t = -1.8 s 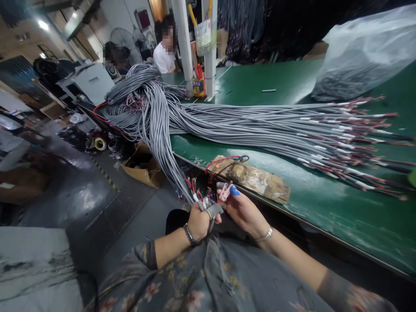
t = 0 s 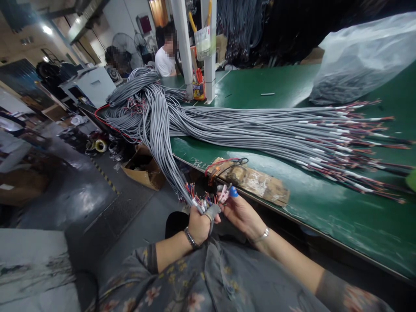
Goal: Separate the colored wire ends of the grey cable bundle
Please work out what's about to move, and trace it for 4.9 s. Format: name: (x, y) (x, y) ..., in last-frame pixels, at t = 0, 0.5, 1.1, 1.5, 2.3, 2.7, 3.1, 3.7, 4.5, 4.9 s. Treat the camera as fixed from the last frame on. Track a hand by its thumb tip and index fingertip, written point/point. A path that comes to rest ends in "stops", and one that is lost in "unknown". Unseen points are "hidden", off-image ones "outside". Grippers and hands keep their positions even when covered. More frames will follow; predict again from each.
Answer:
left hand: (218, 203)/(218, 218) (216, 206)/(215, 220) (222, 213)/(219, 228) (218, 207)/(217, 222) (223, 207)/(221, 217) (219, 208)/(217, 216) (220, 204)/(218, 216) (222, 206)/(219, 214) (217, 198)/(214, 209) (219, 203)/(216, 216)
right hand: (226, 187)/(221, 191) (223, 206)/(217, 209) (215, 209)/(218, 212) (223, 200)/(223, 208) (234, 185)/(221, 190) (231, 189)/(222, 195) (230, 188)/(222, 195) (231, 184)/(222, 191) (230, 186)/(222, 193) (229, 188)/(222, 189)

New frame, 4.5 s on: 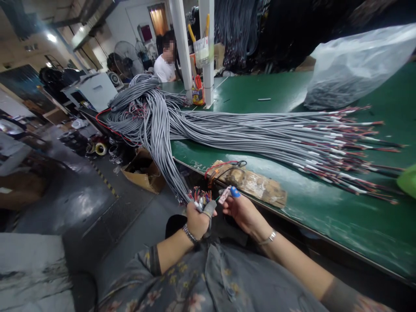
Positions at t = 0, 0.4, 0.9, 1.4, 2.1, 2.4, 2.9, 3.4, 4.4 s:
grey cable bundle with colored wire ends: (170, 174) (170, 174) (170, 174) (170, 180) (164, 181) (167, 182) (169, 174) stops
left hand: (217, 200)/(214, 211) (219, 205)/(216, 218) (214, 210)/(212, 213) (225, 234)/(227, 217) (179, 227)/(190, 225) (186, 216)/(192, 214) (219, 214)/(222, 215) (220, 220)/(214, 229) (219, 220)/(213, 235)
right hand: (229, 188)/(222, 196) (229, 190)/(221, 191) (237, 194)/(227, 199) (221, 229)/(217, 223) (242, 217)/(235, 213) (220, 225)/(219, 227) (215, 220)/(215, 224) (214, 216)/(219, 217) (209, 218)/(213, 217)

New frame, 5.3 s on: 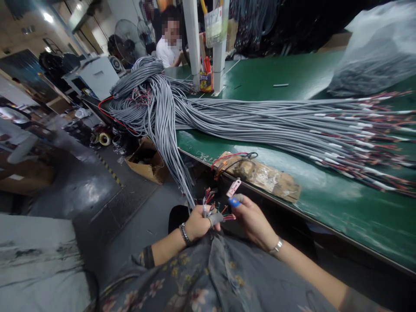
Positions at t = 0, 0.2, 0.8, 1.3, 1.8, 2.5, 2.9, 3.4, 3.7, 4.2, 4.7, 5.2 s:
left hand: (227, 214)/(219, 228) (222, 209)/(215, 224) (223, 208)/(216, 224) (227, 212)/(216, 228) (221, 211)/(217, 216) (228, 205)/(224, 209) (229, 209)/(220, 218) (230, 202)/(223, 212) (233, 202)/(225, 211) (225, 205)/(220, 220) (230, 209)/(222, 224) (226, 202)/(220, 218)
right hand: (230, 199)/(234, 204) (233, 199)/(234, 206) (227, 201)/(233, 209) (218, 210)/(218, 209) (242, 183)/(228, 192) (234, 182)/(228, 189) (236, 181)/(229, 190) (239, 182)/(228, 191) (237, 180)/(229, 189) (239, 193)/(226, 202) (223, 204)/(226, 210) (236, 189)/(228, 196)

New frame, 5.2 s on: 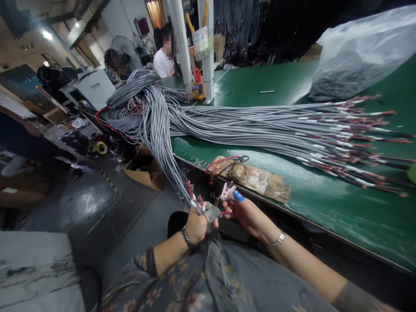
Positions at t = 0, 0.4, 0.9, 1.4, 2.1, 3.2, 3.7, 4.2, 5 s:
left hand: (221, 205)/(216, 222) (221, 209)/(218, 226) (223, 201)/(218, 215) (221, 205)/(216, 221) (221, 201)/(217, 215) (227, 218)/(221, 230) (227, 219)/(221, 230) (210, 203)/(209, 213) (223, 214)/(216, 226)
right hand: (230, 192)/(223, 199) (220, 199)/(225, 204) (231, 184)/(223, 191) (235, 181)/(224, 193) (230, 186)/(223, 191) (220, 209)/(219, 212) (214, 209)/(218, 213) (214, 208)/(217, 214) (210, 205)/(214, 212)

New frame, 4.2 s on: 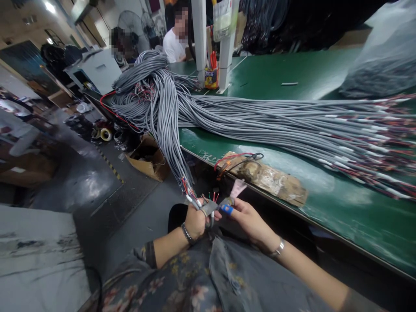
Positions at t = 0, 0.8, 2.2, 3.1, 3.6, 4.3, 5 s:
left hand: (217, 199)/(214, 209) (230, 212)/(221, 222) (224, 206)/(219, 219) (225, 208)/(219, 216) (235, 203)/(227, 210) (235, 206)/(227, 211) (231, 201)/(225, 210)
right hand: (221, 205)/(223, 211) (218, 202)/(220, 209) (224, 200)/(228, 205) (245, 187)/(234, 193) (244, 181)/(231, 189) (243, 180)/(232, 187) (240, 182)/(232, 191)

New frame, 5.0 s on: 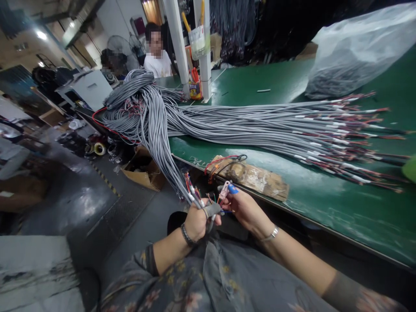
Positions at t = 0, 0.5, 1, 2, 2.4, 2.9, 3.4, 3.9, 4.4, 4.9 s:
left hand: (221, 203)/(218, 213) (222, 202)/(218, 213) (221, 205)/(217, 216) (218, 204)/(217, 215) (219, 199)/(217, 210) (217, 199)/(216, 209) (216, 203)/(213, 213) (215, 198)/(215, 210) (216, 199)/(216, 212) (223, 213)/(218, 225)
right hand: (227, 185)/(222, 194) (230, 183)/(220, 188) (228, 186)/(221, 190) (231, 185)/(222, 189) (229, 186)/(223, 191) (230, 185)/(222, 189) (231, 181)/(221, 189) (230, 186)/(223, 190) (231, 185)/(222, 188) (218, 209)/(221, 214)

